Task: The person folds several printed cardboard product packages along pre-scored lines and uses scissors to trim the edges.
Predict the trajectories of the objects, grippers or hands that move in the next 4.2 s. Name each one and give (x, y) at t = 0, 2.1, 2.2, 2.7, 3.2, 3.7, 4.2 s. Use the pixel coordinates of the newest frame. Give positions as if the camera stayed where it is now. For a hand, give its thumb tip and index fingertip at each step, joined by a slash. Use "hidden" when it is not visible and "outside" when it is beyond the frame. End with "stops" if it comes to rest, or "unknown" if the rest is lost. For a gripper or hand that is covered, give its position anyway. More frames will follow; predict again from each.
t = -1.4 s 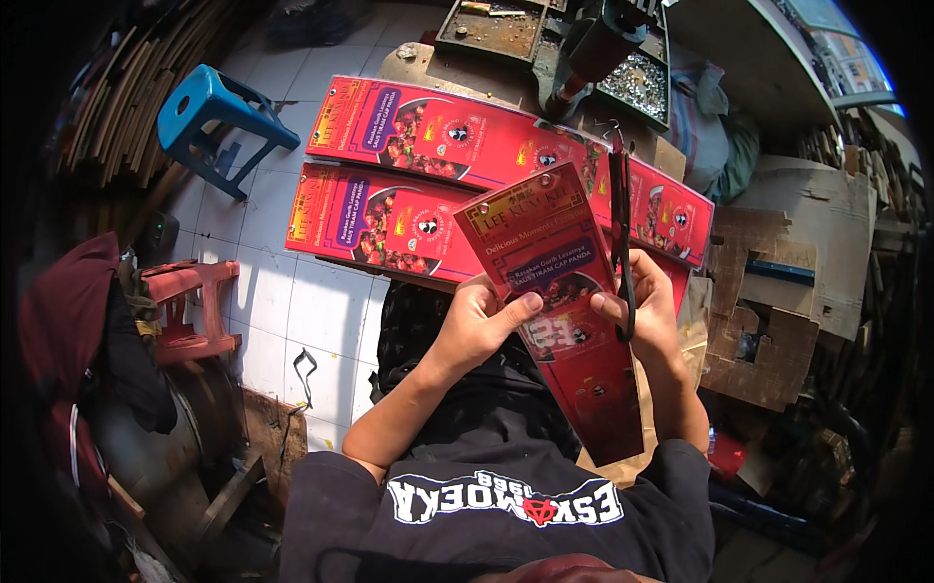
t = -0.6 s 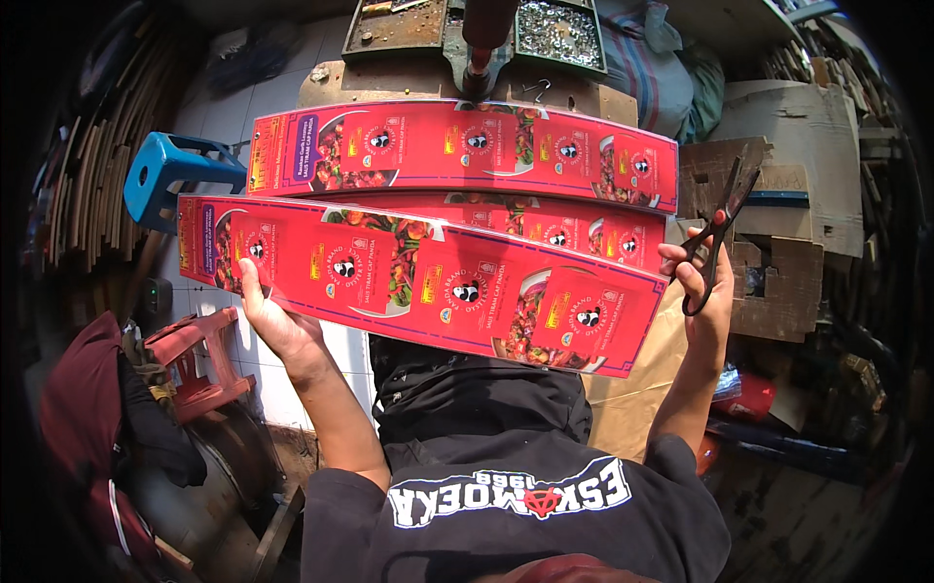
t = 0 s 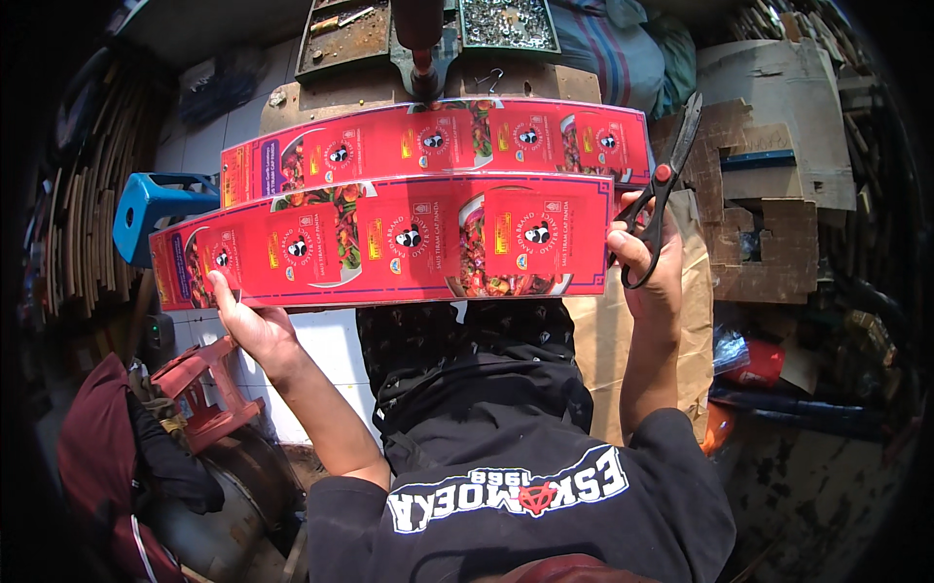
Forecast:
red printed cardboard strip: (379, 243) (301, 148) stops
black scissors: (658, 189) (488, 337) (488, 337) (486, 331) (485, 321) (489, 331) (488, 331)
left hand: (211, 274)/(222, 253) (272, 139)/(269, 122) stops
right hand: (615, 238)/(626, 199) (485, 402)/(484, 346) (486, 401)/(484, 346) (485, 398)/(485, 347) (483, 388)/(489, 347) (490, 401)/(486, 347) (486, 399)/(485, 346)

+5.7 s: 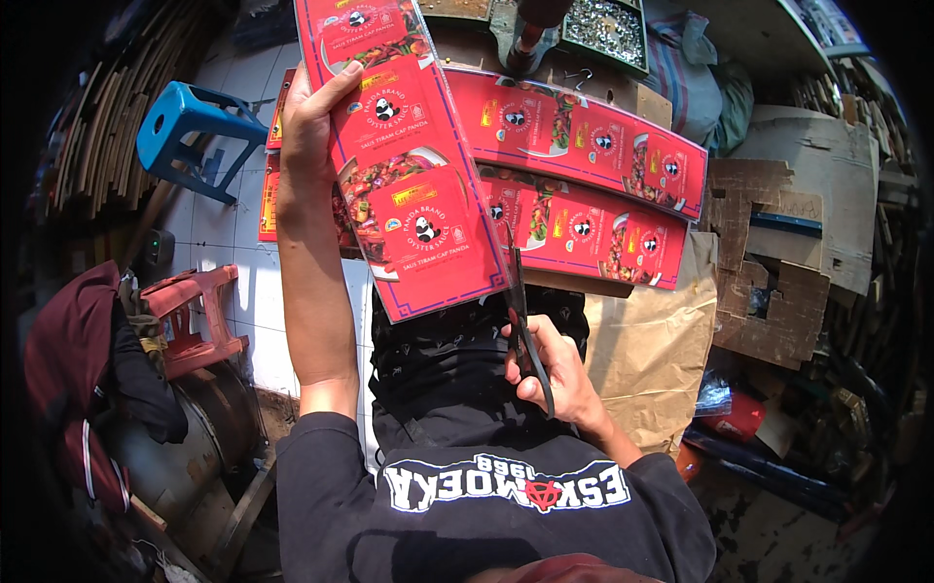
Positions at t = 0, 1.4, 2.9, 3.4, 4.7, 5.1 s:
red printed cardboard strip: (378, 87) (389, 126) (399, 117) (410, 137) (566, 260) (566, 259)
black scissors: (521, 318) (625, 254) hidden hidden hidden hidden
left hand: (351, 66)/(349, 47) (357, 111)/(349, 84) (393, 136)/(376, 108) (399, 176)/(368, 137) (376, 220)/(394, 164) (379, 205)/(403, 169)
right hand: (507, 390)/(512, 332) (607, 337)/(581, 254) (603, 8)/outside (604, 41)/(604, 21) (655, 320)/(658, 288) (652, 316)/(653, 285)

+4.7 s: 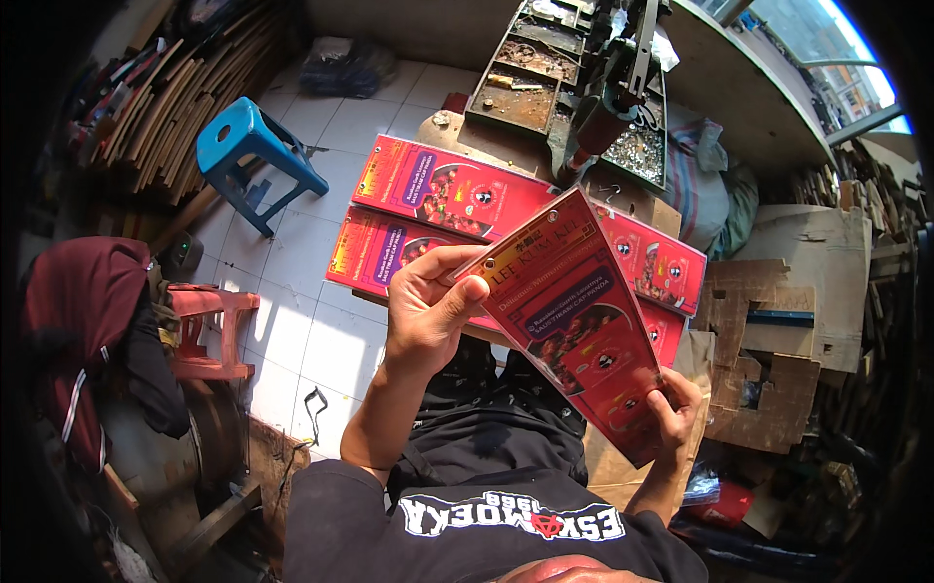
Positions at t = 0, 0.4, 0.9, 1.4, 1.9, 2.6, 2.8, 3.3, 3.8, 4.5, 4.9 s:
red printed cardboard strip: (587, 338) (586, 338) (588, 344) (546, 386) (553, 328) (524, 232) (542, 233) (544, 229) (549, 222) (538, 215) (538, 215)
left hand: (473, 284)/(484, 246) (471, 274)/(486, 251) (447, 283)/(490, 253) (428, 350)/(424, 340) (364, 326)/(362, 316) (365, 303)/(360, 286) (367, 261)/(351, 227) (373, 219)/(363, 185) (375, 218)/(361, 184) (345, 258)/(322, 246) (347, 261)/(329, 248)
right hand: (651, 395)/(656, 369) (649, 393)/(651, 368) (646, 395)/(645, 371) (628, 400)/(622, 380) (638, 346)/(632, 321) (621, 283)/(642, 244) (650, 335)/(689, 298) (669, 315)/(697, 286) (674, 306)/(702, 289) (608, 304)/(633, 266) (544, 259)/(561, 216)

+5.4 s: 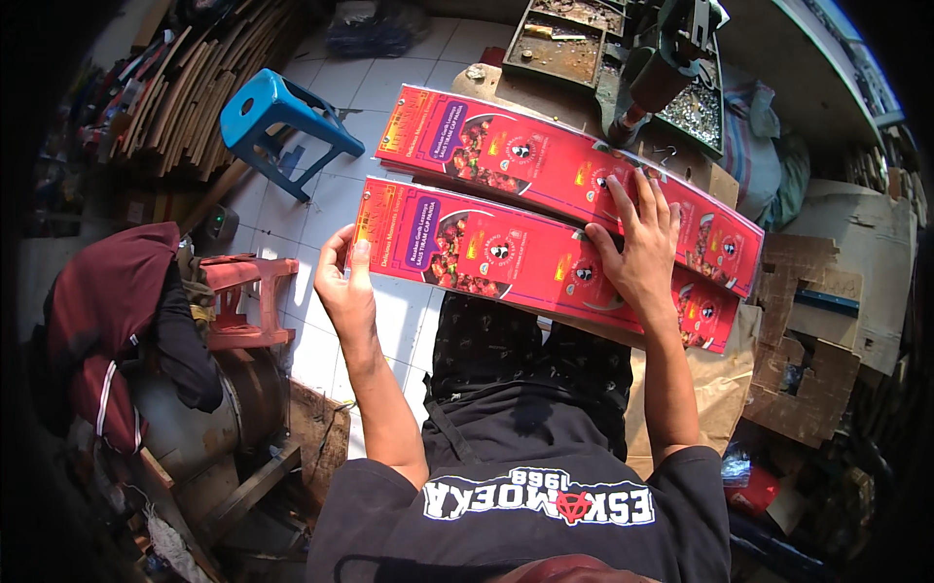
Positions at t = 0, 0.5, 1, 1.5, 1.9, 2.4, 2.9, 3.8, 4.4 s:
red printed cardboard strip: (547, 264) (550, 271) (559, 303) (558, 316) (562, 353) (594, 365) (597, 377) (591, 383) (590, 384)
small metal hook: (665, 152) (665, 152) (667, 151) (668, 150) (692, 228) (636, 273) (626, 281) (612, 287) (599, 279)
left hand: (361, 240)/(353, 227) (375, 257)/(386, 233) (379, 291)/(389, 269) (378, 296)/(380, 256) (460, 297)/(458, 231) (557, 315)/(572, 250) (565, 358)/(574, 244) (564, 353)/(562, 257) (565, 347)/(569, 256)
right hand: (595, 226)/(615, 179) (600, 224)/(618, 184) (675, 173)/(670, 155) (678, 154)/(673, 142) (696, 234)/(699, 219) (632, 283)/(654, 253) (623, 288)/(643, 258) (620, 293)/(625, 276) (610, 293)/(613, 271)

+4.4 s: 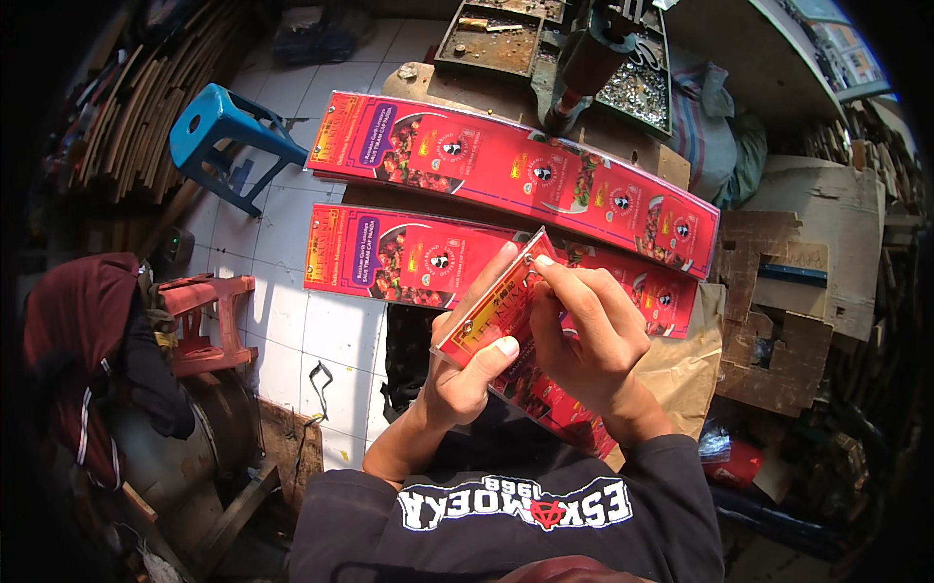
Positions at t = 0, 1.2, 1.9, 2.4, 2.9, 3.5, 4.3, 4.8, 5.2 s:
red printed cardboard strip: (549, 379) (553, 369) (563, 379) (569, 373) (567, 379) (572, 379) (576, 370) (572, 355) (577, 349)
small metal hook: (534, 273) (532, 257) (552, 264) (569, 260) (570, 266) (611, 284) (600, 294) (553, 297) (548, 297)
left hand: (505, 346)/(503, 250) (494, 338)/(516, 274) (503, 336)/(531, 277) (513, 332)/(537, 273) (514, 334)/(543, 282) (517, 335)/(548, 266) (525, 315)/(534, 255) (530, 326)/(518, 246) (533, 325)/(517, 247)
right hand: (550, 285)/(547, 263) (563, 267)/(556, 263) (580, 281)/(574, 278) (592, 280)/(594, 264) (588, 281)/(595, 273) (615, 284)/(633, 249) (604, 293)/(624, 265) (556, 305)/(575, 283) (551, 306)/(568, 282)

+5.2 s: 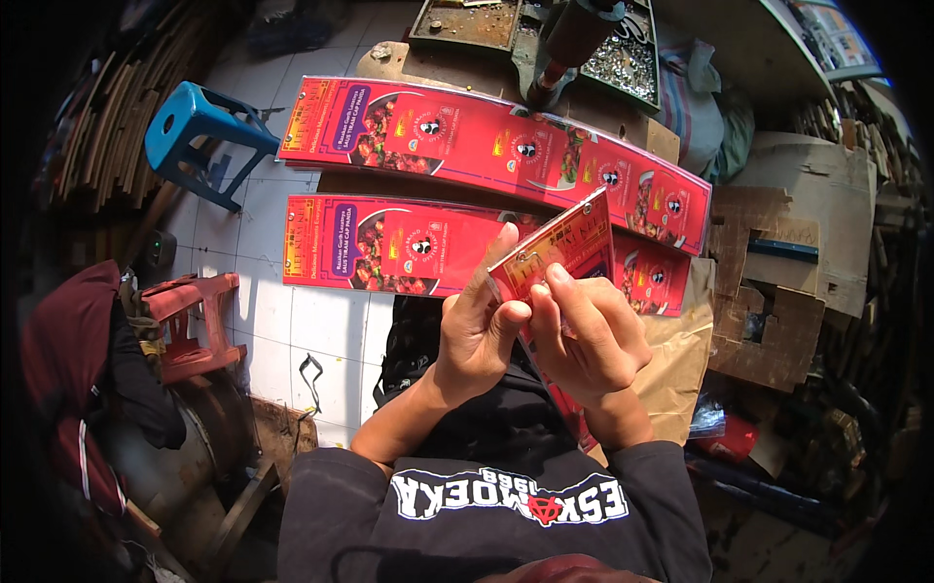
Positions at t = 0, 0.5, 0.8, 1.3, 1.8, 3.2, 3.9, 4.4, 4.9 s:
red printed cardboard strip: (569, 335) (568, 337) (568, 334) (570, 335) (562, 325) (557, 313) (583, 313) (609, 309) (605, 307)
small metal hook: (537, 283) (528, 284) (527, 279) (544, 283) (547, 280) (592, 250) (610, 281) (647, 276) (638, 282)
left hand: (521, 312)/(501, 229) (522, 310)/(503, 241) (529, 310)/(508, 238) (531, 310)/(507, 234) (516, 305)/(493, 231) (481, 284)/(485, 235) (468, 265)/(485, 251) (419, 319)/(418, 330) (533, 243)/(527, 177)
right hand: (539, 291)/(558, 266) (537, 295)/(542, 275) (527, 297)/(541, 274) (542, 289)/(565, 268) (549, 293)/(570, 273) (590, 274)/(613, 253) (616, 304)/(627, 272) (645, 292)/(657, 264) (637, 298)/(650, 265)

